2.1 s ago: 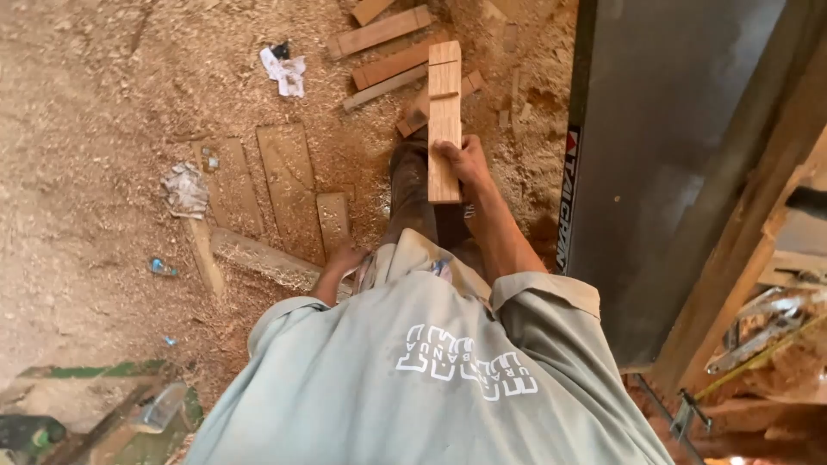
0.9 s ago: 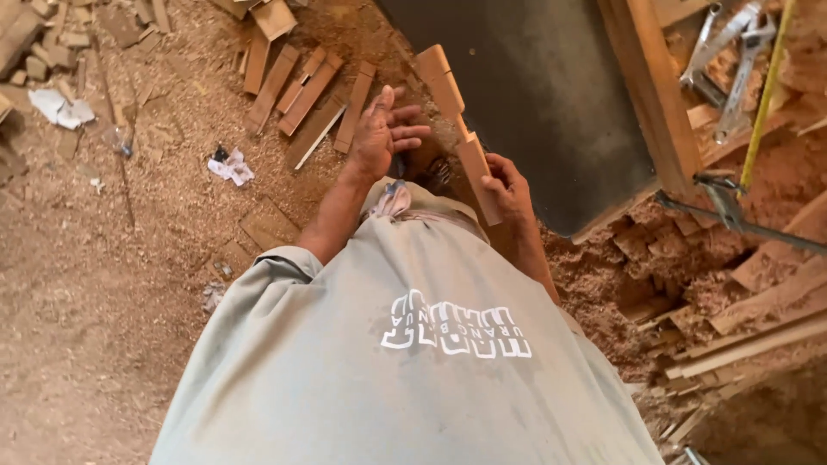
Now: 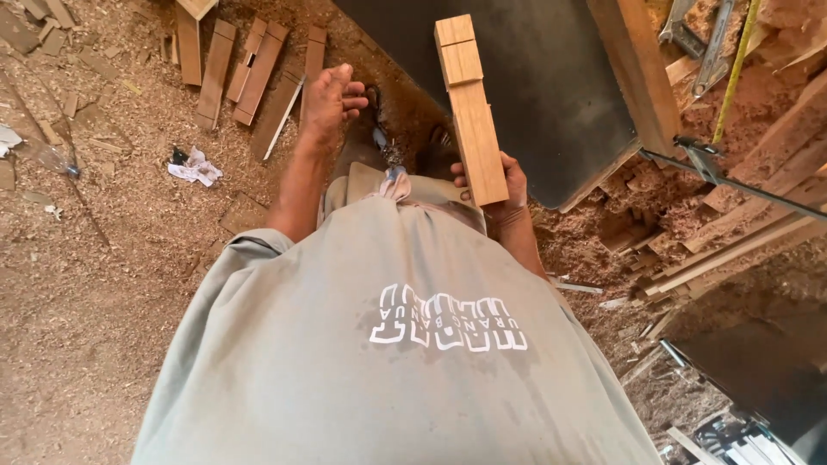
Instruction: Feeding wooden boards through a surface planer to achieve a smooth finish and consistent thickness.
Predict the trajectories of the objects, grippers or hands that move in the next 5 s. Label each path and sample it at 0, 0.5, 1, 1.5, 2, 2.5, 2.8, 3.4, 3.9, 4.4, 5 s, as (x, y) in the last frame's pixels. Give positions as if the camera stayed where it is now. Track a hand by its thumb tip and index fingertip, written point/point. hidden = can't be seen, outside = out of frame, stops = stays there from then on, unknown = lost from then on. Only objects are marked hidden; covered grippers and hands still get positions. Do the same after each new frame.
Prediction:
notched wooden board: (470, 111) (560, 123) (618, 104) (623, 70) (625, 73) (617, 62) (606, 38) (594, 1) outside outside outside
left hand: (347, 65)/(351, 70) (476, 116)/(467, 116) (585, 112)/(566, 102) (608, 58)/(596, 79) (607, 47)/(593, 75) (600, 41)/(579, 69) (585, 13)/(565, 41) outside/(552, 7) outside outside outside
right hand: (499, 154)/(459, 155) (560, 183)/(587, 157) (610, 164)/(640, 145) (625, 122)/(633, 111) (640, 113)/(636, 105) (632, 107)/(631, 96) (618, 84)/(619, 71) (612, 50)/(612, 38) (608, 21)/(606, 8) outside outside

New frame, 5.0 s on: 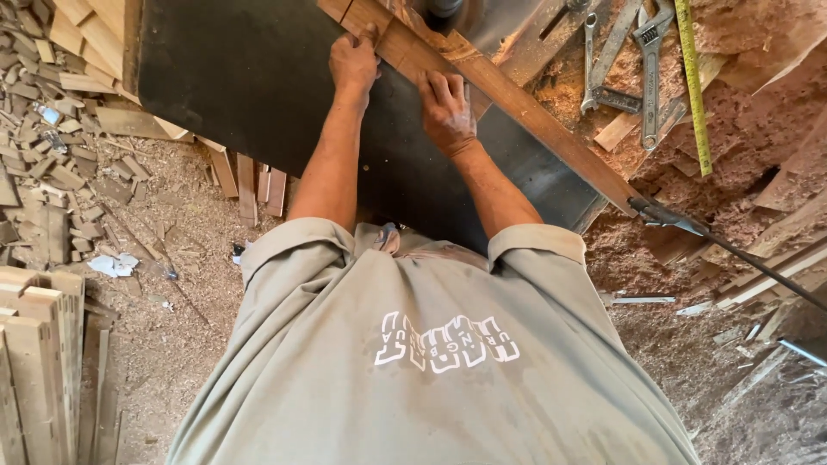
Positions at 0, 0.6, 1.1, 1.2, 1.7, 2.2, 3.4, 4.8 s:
notched wooden board: (401, 46) (363, 13) outside outside (243, 14) (275, 143) (510, 221) (484, 128)
left hand: (369, 23)/(374, 43) outside/(319, 18) outside outside outside/(203, 13) (288, 156)/(243, 128) (520, 232)/(538, 225) (473, 120)/(457, 129)
right hand: (430, 87)/(420, 72) (389, 54)/(380, 37) (341, 16)/outside (332, 6)/outside (267, 69)/(239, 37) (430, 161)/(438, 132) (533, 262)/(559, 238) (518, 177)/(518, 173)

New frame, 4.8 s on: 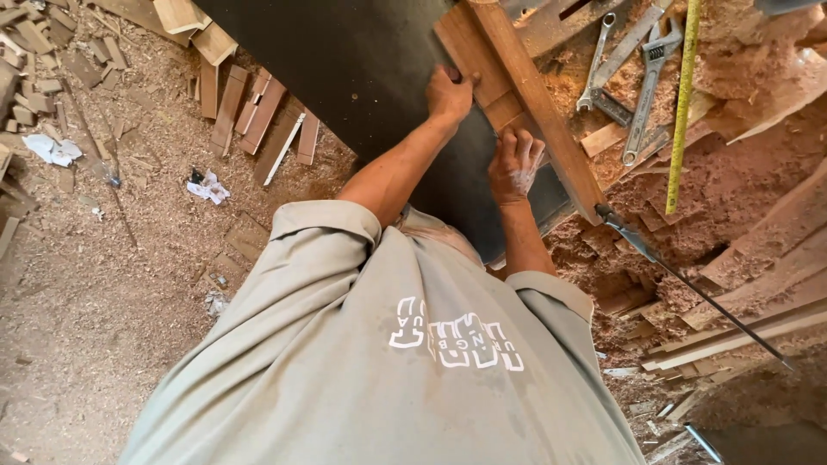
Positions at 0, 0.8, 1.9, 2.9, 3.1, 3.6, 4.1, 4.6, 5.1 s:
notched wooden board: (486, 80) (463, 41) outside outside outside outside (297, 62) (331, 189) (300, 210)
left hand: (477, 73)/(459, 79) (449, 24)/(432, 34) outside outside outside outside (293, 116)/(241, 74) (340, 211)/(312, 181) (303, 221)/(255, 210)
right hand: (504, 136)/(505, 133) (479, 89)/(478, 86) (448, 33)/(446, 12) outside outside (312, 49)/outside (326, 124)/(339, 82) (344, 238)/(325, 193) (306, 258)/(292, 223)

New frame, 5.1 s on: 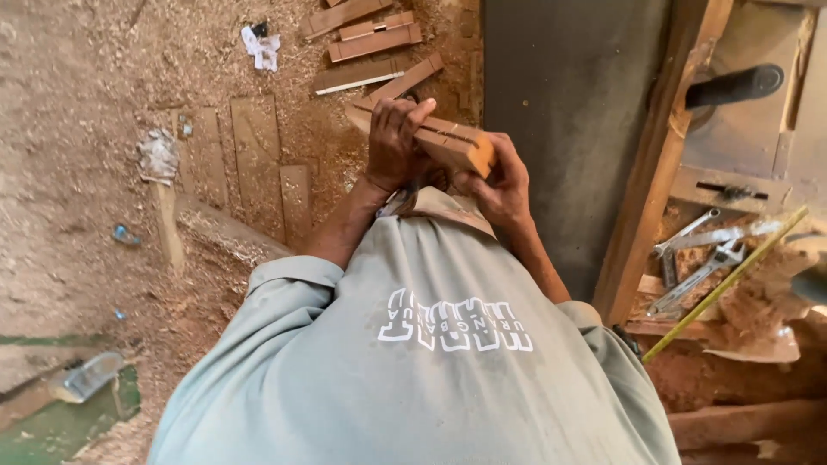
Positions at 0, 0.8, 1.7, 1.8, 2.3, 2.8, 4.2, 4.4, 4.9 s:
notched wooden board: (424, 136) (385, 154) (454, 59) (454, 59) (454, 59) (454, 59) (454, 59) (454, 59) hidden
notched wooden board: (376, 25) (376, 25) hidden hidden hidden (393, 39) (454, 73) (480, 107) (498, 152)
left hand: (449, 145)/(434, 101) (392, 121)/(370, 120) (407, 33)/(387, 44) (396, 46)/(392, 39) unknown
right hand: (458, 174)/(476, 138) (501, 12)/outside outside outside outside outside (496, 133)/(509, 105) (517, 165)/(538, 143) (532, 198)/(549, 182)

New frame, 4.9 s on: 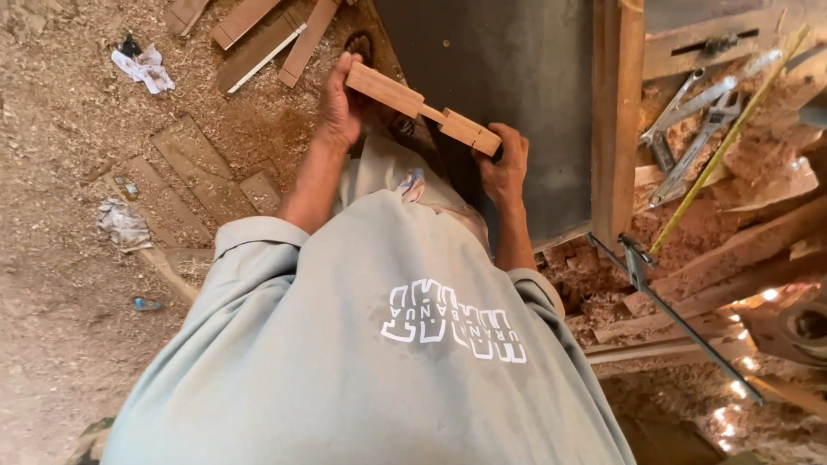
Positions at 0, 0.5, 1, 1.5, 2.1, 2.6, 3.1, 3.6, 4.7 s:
notched wooden board: (424, 110) (436, 105) (444, 109) (450, 124) (465, 100) (522, 142) (593, 142) (591, 91) (594, 22)
left hand: (347, 58)/(360, 62) (369, 62)/(367, 53) (380, 60)/(377, 51) (421, 51)/(402, 69) (398, 50)/(386, 44) (505, 136)/(493, 145) (580, 117)/(559, 141) (581, 74)/(556, 99) outside/(549, 23)
right hand: (477, 150)/(488, 127) (487, 147)/(506, 125) (514, 149)/(508, 137) (510, 159)/(490, 189) (476, 154)/(515, 129) (516, 187)/(547, 175) (580, 180)/(592, 177) (588, 135)/(596, 129) (596, 62)/(593, 67)

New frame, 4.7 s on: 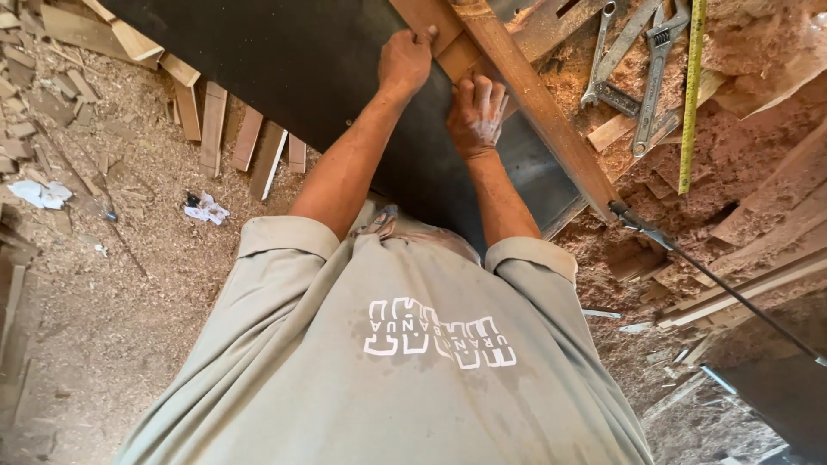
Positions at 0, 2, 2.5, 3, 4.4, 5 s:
notched wooden board: (448, 41) outside (226, 27) (280, 135) (498, 124) (469, 72)
left hand: (431, 25)/(422, 55) outside (256, 37)/outside (285, 161)/(274, 95) (480, 111)/(480, 136) (456, 60)/(449, 81)

